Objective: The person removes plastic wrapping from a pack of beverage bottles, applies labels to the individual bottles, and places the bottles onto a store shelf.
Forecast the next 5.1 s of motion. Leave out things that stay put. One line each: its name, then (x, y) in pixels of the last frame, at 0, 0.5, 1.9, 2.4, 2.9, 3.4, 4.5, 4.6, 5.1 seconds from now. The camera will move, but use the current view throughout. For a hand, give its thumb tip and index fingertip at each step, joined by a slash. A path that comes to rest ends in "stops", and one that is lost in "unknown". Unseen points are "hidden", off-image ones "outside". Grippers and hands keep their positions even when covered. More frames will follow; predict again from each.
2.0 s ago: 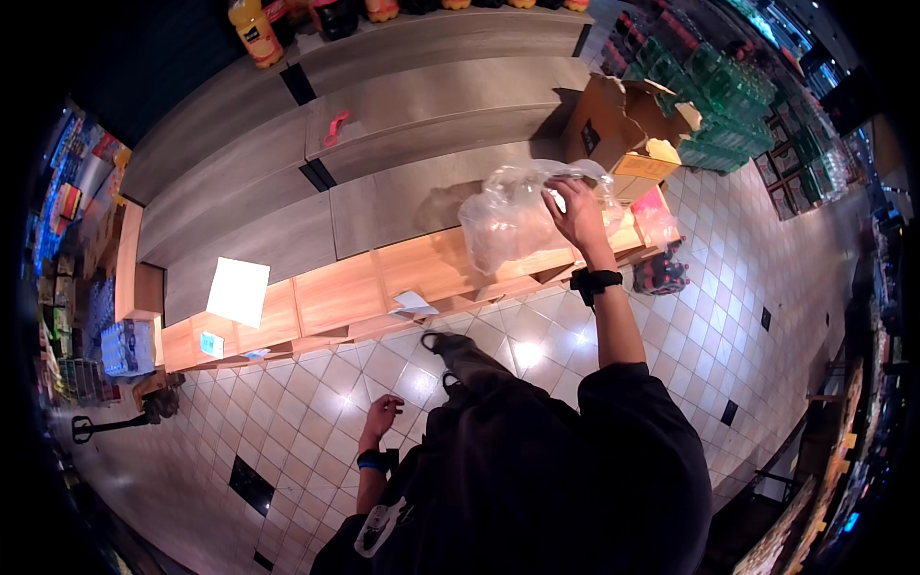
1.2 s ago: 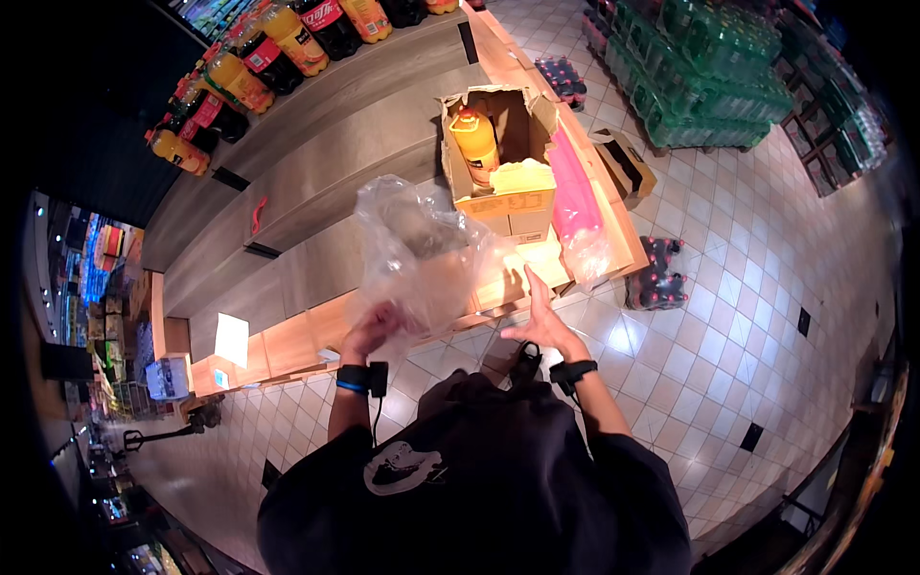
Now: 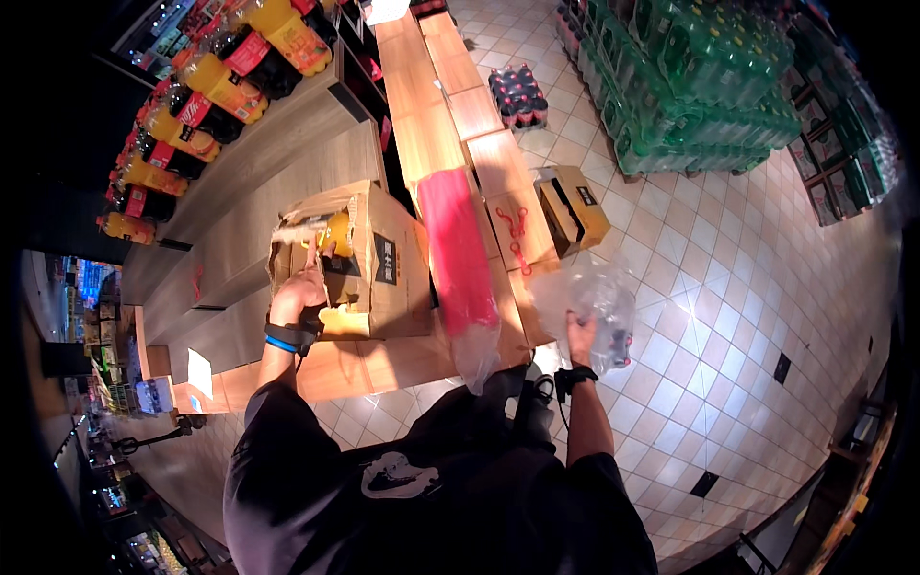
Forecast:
clear plastic wrap: (586, 302) (585, 238) (585, 238) (585, 238) (585, 238) hidden hidden hidden hidden
small cola bottle: hidden hidden (635, 322) (641, 350) (413, 398) (324, 376) (317, 327) (316, 332) (302, 342)
orange juice bottle: (331, 233) (331, 233) (331, 233) (331, 233) (331, 233) (331, 233) hidden hidden (311, 290)
left hand: (329, 281)/(328, 237) (299, 276)/(298, 267) (522, 406)/(526, 397) (618, 386)/(625, 329) (446, 430)/(420, 384) (350, 377)/(321, 363) (335, 338)/(313, 316) (331, 343)/(306, 319) (319, 347)/(294, 326)
right hand: (570, 312)/(583, 307) (559, 313)/(572, 298) (642, 333)/(648, 331) (701, 333)/(693, 325) (497, 402)/(491, 385) (314, 283)/(314, 267) (410, 191)/(417, 187) (404, 202)/(412, 198) (310, 273)/(308, 256)

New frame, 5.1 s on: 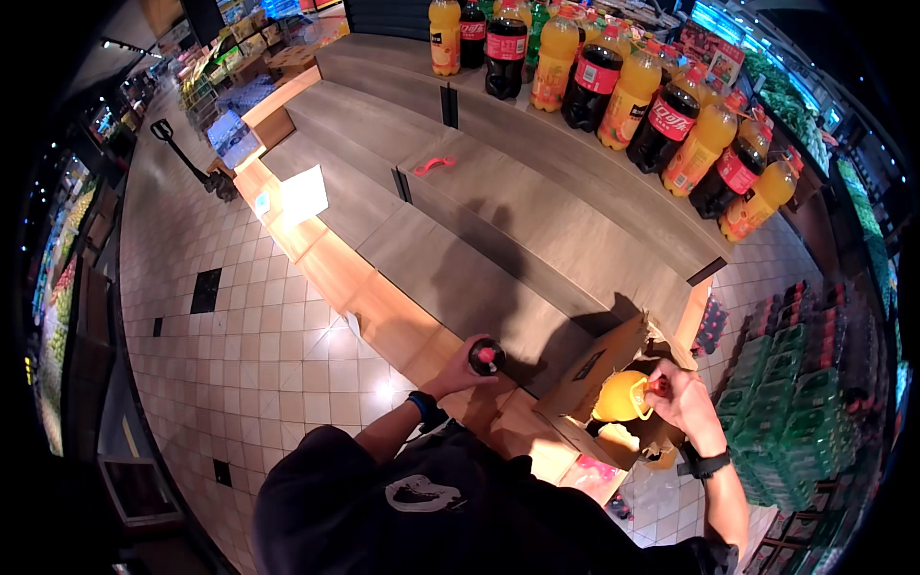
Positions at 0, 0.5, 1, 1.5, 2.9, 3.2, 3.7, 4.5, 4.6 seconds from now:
small cola bottle: (484, 358) (478, 340) (453, 282) (455, 288) stops
orange juice bottle: (622, 397) (694, 373) (564, 333) (477, 301) stops
red plastic bottle handle: (434, 165) (434, 165) (434, 165) (434, 165) (434, 165) (444, 170) (450, 193) (471, 280) (471, 276)
left hand: (498, 381)/(491, 338) (492, 363)/(482, 324) (463, 304)/(450, 269) (460, 313)/(460, 272) (424, 175)/(424, 157) (431, 180)/(435, 169) (437, 222)/(437, 208) (451, 264)/(453, 254) (450, 263)/(451, 253)
right hand: (651, 399)/(660, 387) (765, 369)/(777, 373) (653, 310)/(665, 315) (492, 299)/(505, 297) (524, 449)/(525, 444) (524, 478)/(524, 474) (505, 447)/(505, 435) (497, 283)/(500, 281) (496, 279)/(500, 277)

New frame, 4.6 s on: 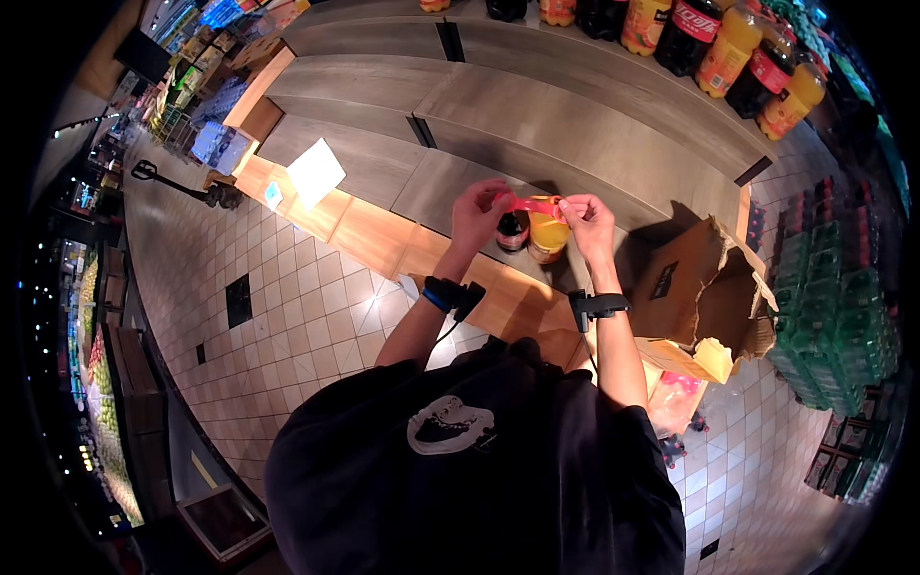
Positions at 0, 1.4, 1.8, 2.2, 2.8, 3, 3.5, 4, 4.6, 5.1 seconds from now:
left hand: (508, 198)/(506, 187) (550, 212)/(558, 200) (552, 218)/(560, 205) (540, 213)/(549, 198) (536, 394)/(536, 400) (549, 410)/(548, 411) (571, 453)/(567, 450) (652, 471)/(648, 474) (717, 443)/(711, 448) (806, 327)/(801, 327)
right hand: (560, 206)/(563, 203) (553, 226)/(560, 203) (555, 229)/(561, 210) (554, 237)/(568, 216) (544, 517)/(540, 518) (550, 528)/(543, 525) (680, 519)/(675, 516) (681, 547)/(675, 546) (794, 434)/(791, 430) unknown

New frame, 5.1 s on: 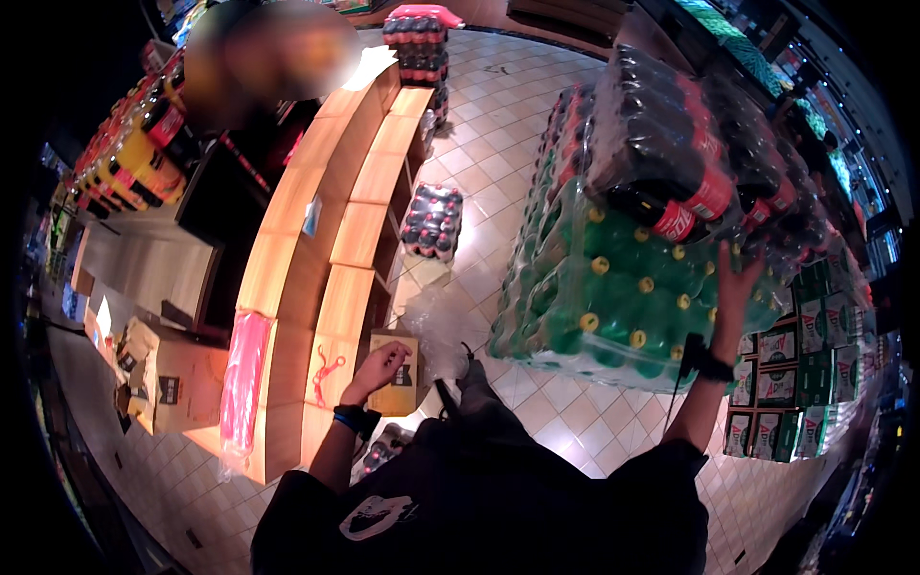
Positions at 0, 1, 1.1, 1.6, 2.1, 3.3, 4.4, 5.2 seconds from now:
full shrink-wrapped cola pack: (431, 221) (431, 221) (431, 221) (431, 221) (436, 224) (434, 223) (425, 194) (381, 210)
left hand: (404, 354)/(407, 354) (519, 230)/(528, 227) (473, 244)/(479, 244) (406, 267)/(406, 276) (415, 240)/(401, 252) (417, 264)/(431, 266) (403, 216)/(408, 224) (355, 246)/(367, 251)
right hand: (728, 243)/(756, 236) (745, 268)/(763, 252) (752, 277)/(772, 248) (495, 190)/(491, 195) (445, 228)/(451, 231) (453, 198)/(458, 198) (481, 170)/(479, 180) (426, 185)/(434, 190)

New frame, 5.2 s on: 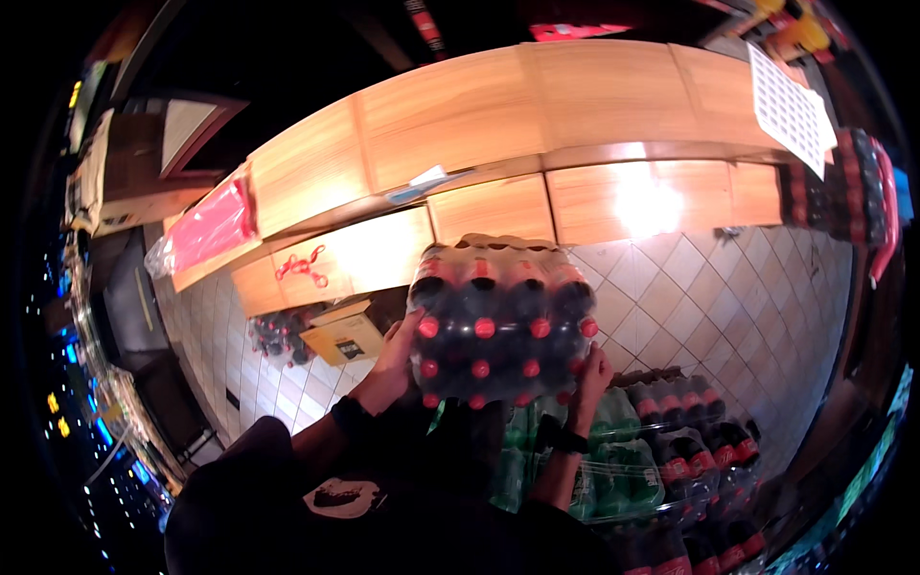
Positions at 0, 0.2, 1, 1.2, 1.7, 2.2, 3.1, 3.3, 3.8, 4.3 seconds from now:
full shrink-wrapped cola pack: (503, 326) (541, 349) (580, 323) (583, 324) (582, 317) (571, 316) stops
left hand: (420, 312)/(432, 318) (461, 324)/(470, 332) (556, 290)/(558, 300) (559, 286)/(559, 296) (562, 270)/(561, 284) (493, 303)/(490, 312) (298, 348)/(304, 347) (312, 344)/(320, 345) (282, 365)/(289, 360) (262, 401)/(266, 398)
right hand: (596, 344)/(586, 364) (607, 373)/(594, 386) (621, 345)/(611, 351) (622, 343)/(615, 343) (620, 345)/(610, 354) (542, 383)/(543, 384) (461, 416)/(469, 412) (471, 420)/(478, 415) (468, 408)/(475, 408) (450, 450)/(453, 439)

